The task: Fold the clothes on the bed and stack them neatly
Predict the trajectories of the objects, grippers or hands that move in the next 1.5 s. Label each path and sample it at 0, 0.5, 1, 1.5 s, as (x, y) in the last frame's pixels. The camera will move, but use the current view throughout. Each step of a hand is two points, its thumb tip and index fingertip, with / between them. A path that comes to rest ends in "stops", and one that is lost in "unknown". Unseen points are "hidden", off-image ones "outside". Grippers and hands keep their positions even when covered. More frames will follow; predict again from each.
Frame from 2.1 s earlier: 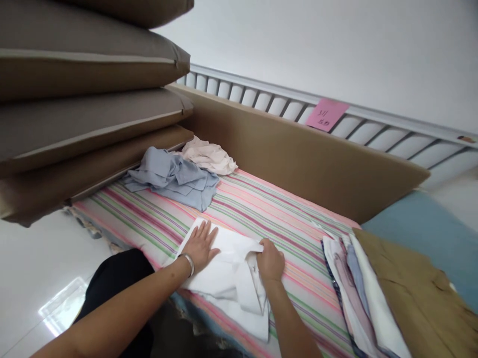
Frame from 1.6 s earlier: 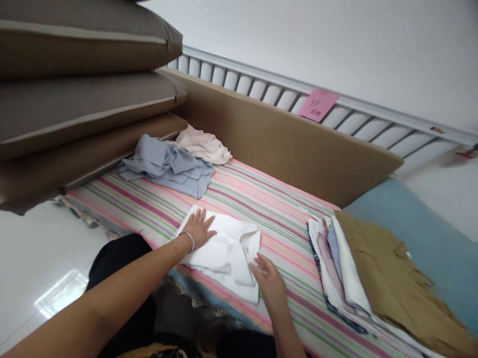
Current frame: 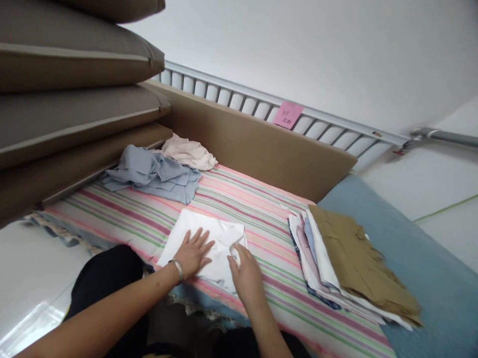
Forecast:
left hand: (210, 260)/(215, 242) (210, 263)/(216, 244) (156, 244)/(157, 230) (151, 249)/(152, 235)
right hand: (229, 258)/(230, 247) (224, 253)/(225, 241) (241, 249)/(242, 254) (238, 246)/(235, 248)

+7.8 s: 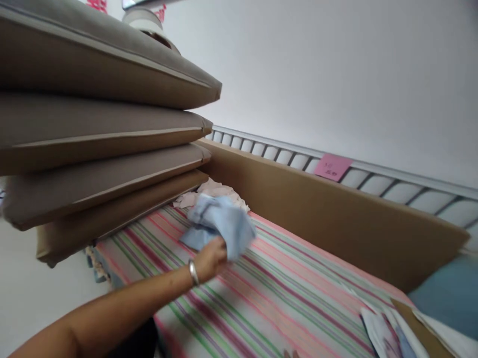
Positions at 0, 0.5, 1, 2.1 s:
light blue shirt: (219, 224) (229, 262) (242, 311) (204, 324)
left hand: (226, 258)/(224, 258) outside outside (166, 348)/(174, 333)

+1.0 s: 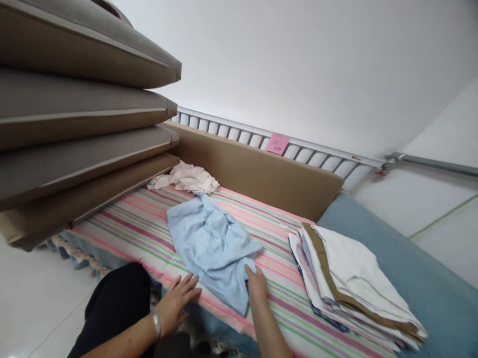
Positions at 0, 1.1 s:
light blue shirt: (213, 247) (186, 256)
left hand: (186, 312)/(201, 288) (160, 272)/(165, 267)
right hand: (244, 261)/(244, 259) (213, 278)/(209, 276)

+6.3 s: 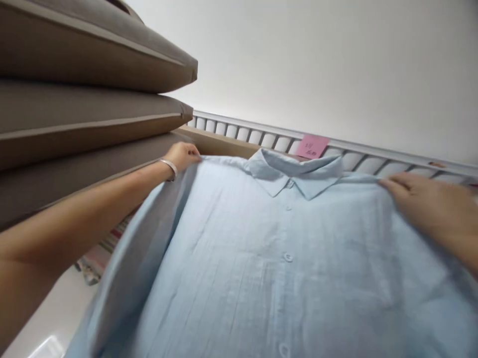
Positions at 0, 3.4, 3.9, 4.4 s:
light blue shirt: (280, 264) (235, 322) (227, 322) (227, 322)
right hand: (384, 180)/(386, 182) outside outside unknown

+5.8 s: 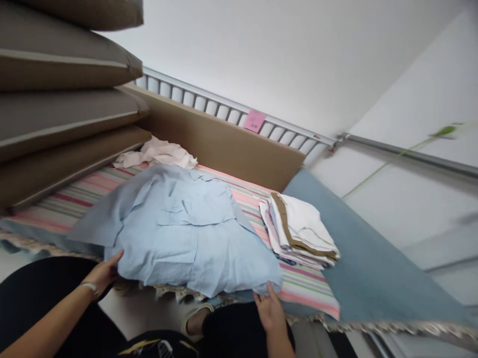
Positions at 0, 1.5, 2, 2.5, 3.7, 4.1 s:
light blue shirt: (187, 229) (187, 234) (189, 236) (193, 234) (197, 228) (197, 230)
right hand: (268, 280)/(267, 275) (271, 280)/(272, 281) (274, 278)/(273, 283) (258, 249)/(265, 243) (248, 227)/(249, 226) (254, 227)/(252, 228)

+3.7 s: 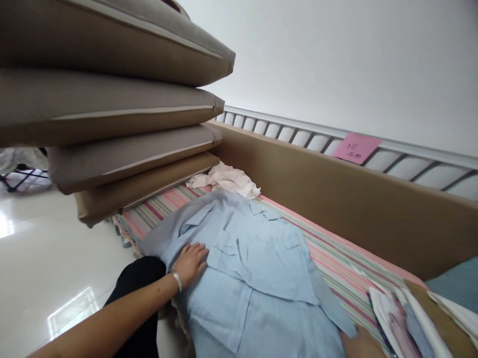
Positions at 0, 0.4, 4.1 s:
light blue shirt: (250, 278) (250, 281) (247, 291)
left hand: (205, 259)/(209, 248) (201, 238)/(202, 228) (177, 252)/(180, 248)
right hand: (345, 329)/(344, 326) (360, 336)/(354, 334) outside

